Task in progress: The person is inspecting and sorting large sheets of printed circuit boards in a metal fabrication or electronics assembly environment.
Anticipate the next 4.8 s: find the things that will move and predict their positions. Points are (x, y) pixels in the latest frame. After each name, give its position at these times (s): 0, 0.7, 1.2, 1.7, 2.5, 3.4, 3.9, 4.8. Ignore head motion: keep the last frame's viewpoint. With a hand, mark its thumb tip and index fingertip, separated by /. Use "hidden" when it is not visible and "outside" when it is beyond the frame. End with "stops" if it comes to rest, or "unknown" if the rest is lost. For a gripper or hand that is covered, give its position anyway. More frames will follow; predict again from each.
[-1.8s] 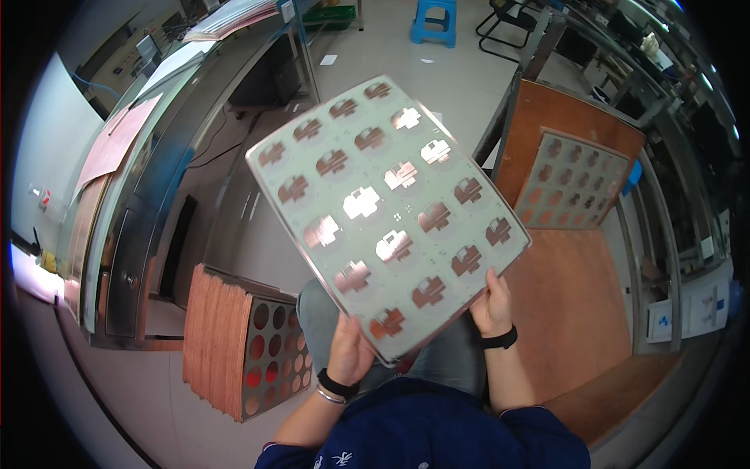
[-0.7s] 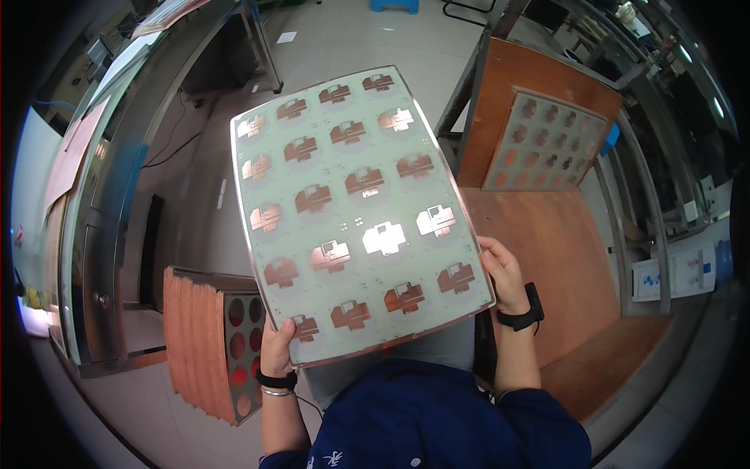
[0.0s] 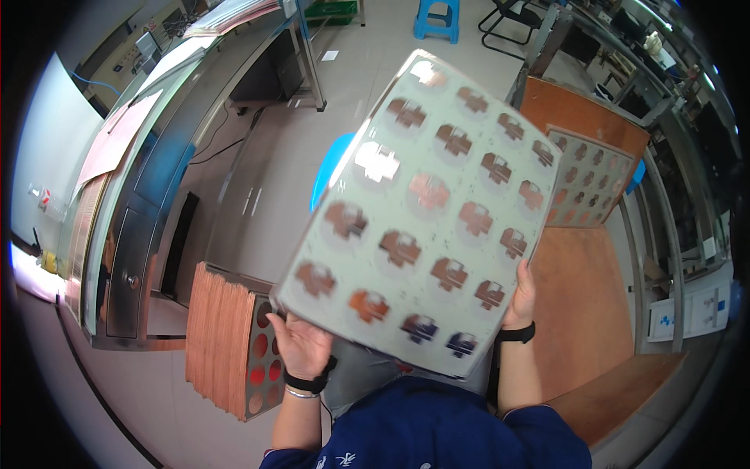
green and copper circuit board sheet: (429, 217) (406, 240) (412, 261) (407, 261) (436, 318) (449, 270) (483, 178) (584, 241)
left hand: (268, 313)/(301, 284) (293, 311)/(301, 294) (292, 311)/(304, 302) (288, 313)/(299, 303) (291, 322)/(283, 314) (320, 298)/(328, 277) (381, 282)/(374, 251) (360, 278)/(365, 268)
right hand: (521, 262)/(510, 243) (568, 261)/(556, 239) (552, 256)/(530, 247) (546, 262)/(530, 248) (597, 245)/(592, 235) (559, 260)/(548, 247) (531, 268)/(519, 252) (623, 249)/(615, 239)

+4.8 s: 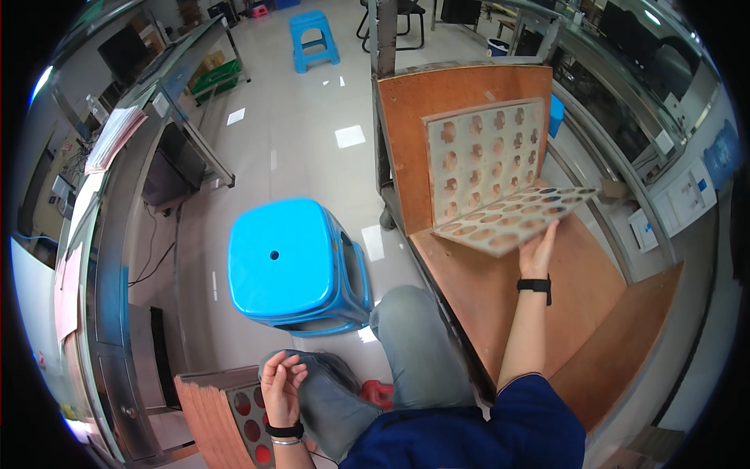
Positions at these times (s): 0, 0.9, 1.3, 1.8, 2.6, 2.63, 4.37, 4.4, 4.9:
green and copper circuit board sheet: (513, 218) (486, 158) stops
bundle of green and copper circuit board sheets: hidden hidden hidden (260, 438) (271, 434) (270, 434) (314, 413) stops
left hand: (279, 366)/(282, 353) (264, 379)/(267, 368) (284, 459)/(293, 451) outside outside outside (324, 440)/(330, 434) (325, 440)/(330, 434) (317, 441)/(323, 429)
right hand: (554, 220)/(542, 210) (436, 179)/(449, 156) (295, 243)/(283, 223) (241, 388)/(227, 375) (287, 432)/(281, 414) (285, 433)/(281, 413) (282, 428)/(287, 423) (283, 428)/(287, 423) (290, 433)/(292, 424)

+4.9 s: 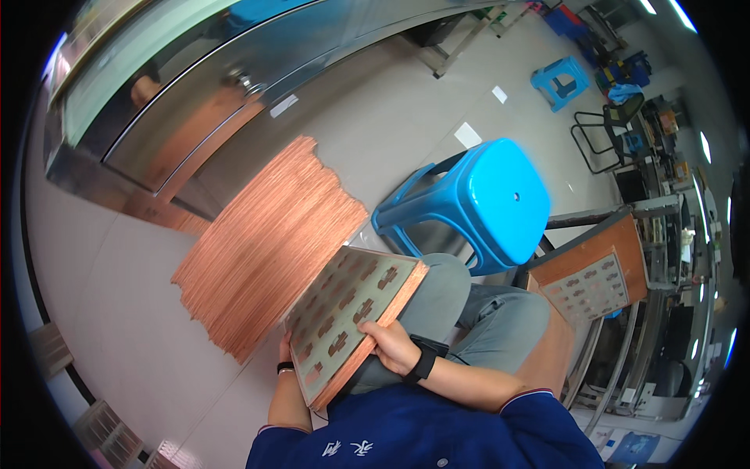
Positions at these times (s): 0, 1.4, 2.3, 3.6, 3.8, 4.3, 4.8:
bundle of green and copper circuit board sheets: (349, 317) (412, 304) (507, 281) (494, 213) (496, 213) (491, 201) (490, 196)
left hand: (290, 327)/(302, 321) (311, 351)/(325, 341) (373, 283)/(390, 270) (435, 228)/(437, 228) (423, 223)/(415, 215) stops
right hand: (360, 326)/(357, 314) (486, 302)/(481, 280) (581, 322)/(582, 294) (546, 255)/(533, 248) (554, 255)/(537, 249) (547, 248)/(531, 242) (543, 253)/(531, 248)

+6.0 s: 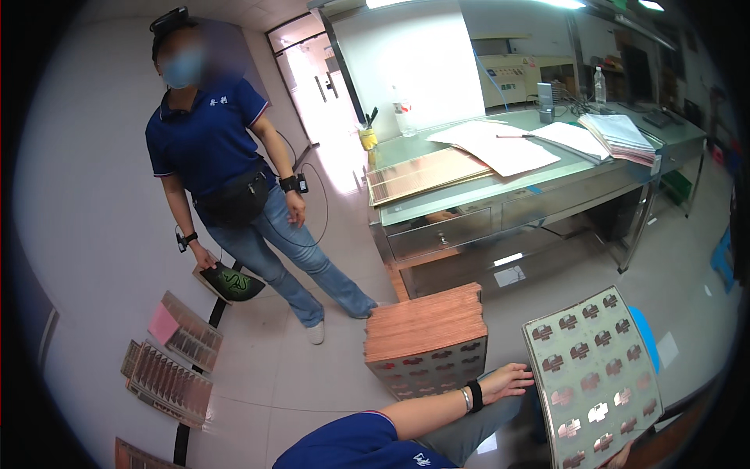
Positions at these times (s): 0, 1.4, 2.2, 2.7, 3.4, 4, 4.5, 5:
bundle of green and copper circuit board sheets: (592, 378) (591, 381) (577, 388) (593, 388) (603, 391) stops
left hand: (524, 369)/(526, 368) (548, 301)/(551, 300) (561, 306)/(558, 307) (575, 308)/(574, 306) (574, 306)/(569, 293) (572, 301)/(570, 293) (576, 300)/(571, 295) (579, 301)/(574, 293)
right hand: (633, 439)/(626, 434) (618, 452)/(613, 447) outside outside outside outside outside outside

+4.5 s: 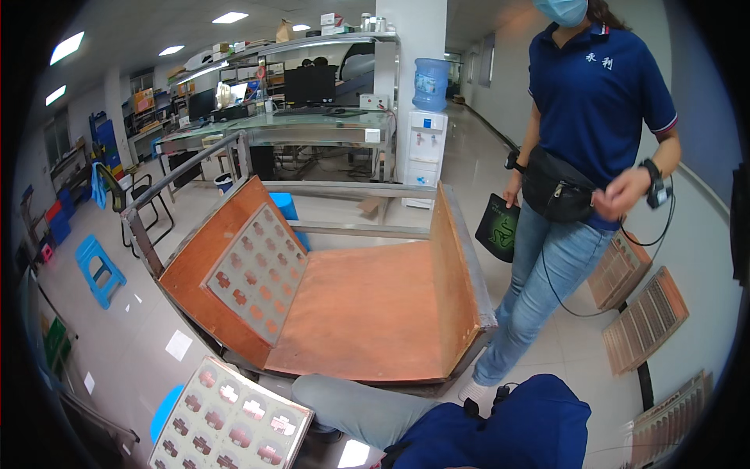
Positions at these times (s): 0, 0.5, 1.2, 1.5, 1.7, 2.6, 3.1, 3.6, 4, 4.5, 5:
bundle of green and copper circuit board sheets: (226, 427) (228, 422) (226, 433) (227, 444) (226, 440) (231, 447) stops
right hand: (458, 410)/(460, 412) (418, 404)/(416, 398) (332, 382)/(319, 378) (301, 396)/(287, 391) (289, 397)/(277, 392) (247, 387)/(246, 381) (245, 388)/(244, 379) (244, 387)/(242, 379) (243, 386)/(243, 382) (242, 382)/(241, 381) (235, 386)/(237, 393)

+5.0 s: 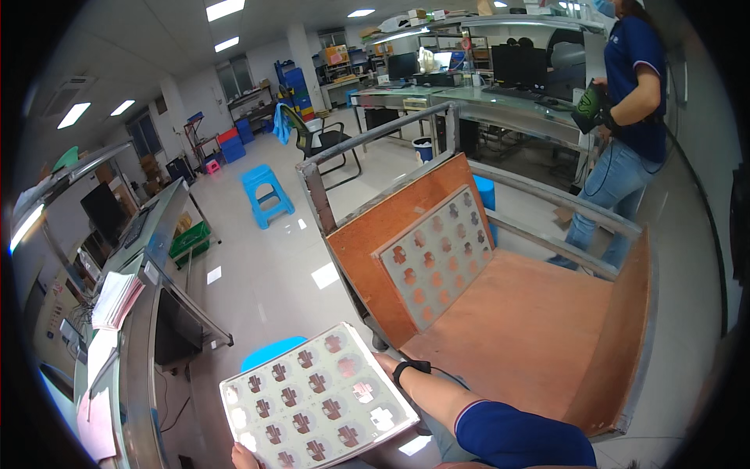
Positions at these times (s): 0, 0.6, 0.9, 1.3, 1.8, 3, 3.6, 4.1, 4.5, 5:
bundle of green and copper circuit board sheets: (314, 402) (312, 403) (315, 405) (313, 408) (317, 410) (302, 404) stops
left hand: (240, 445)/(240, 448) (236, 445)/(243, 450) (239, 444)/(247, 449) (240, 448)/(251, 455) (244, 457)/(259, 464) outside outside outside outside outside
right hand: (361, 354)/(359, 359) (375, 328)/(358, 337) (358, 346)/(354, 347) (358, 345)/(353, 344) (360, 342)/(354, 339) (404, 382)/(399, 367) (399, 404)/(399, 377) stops

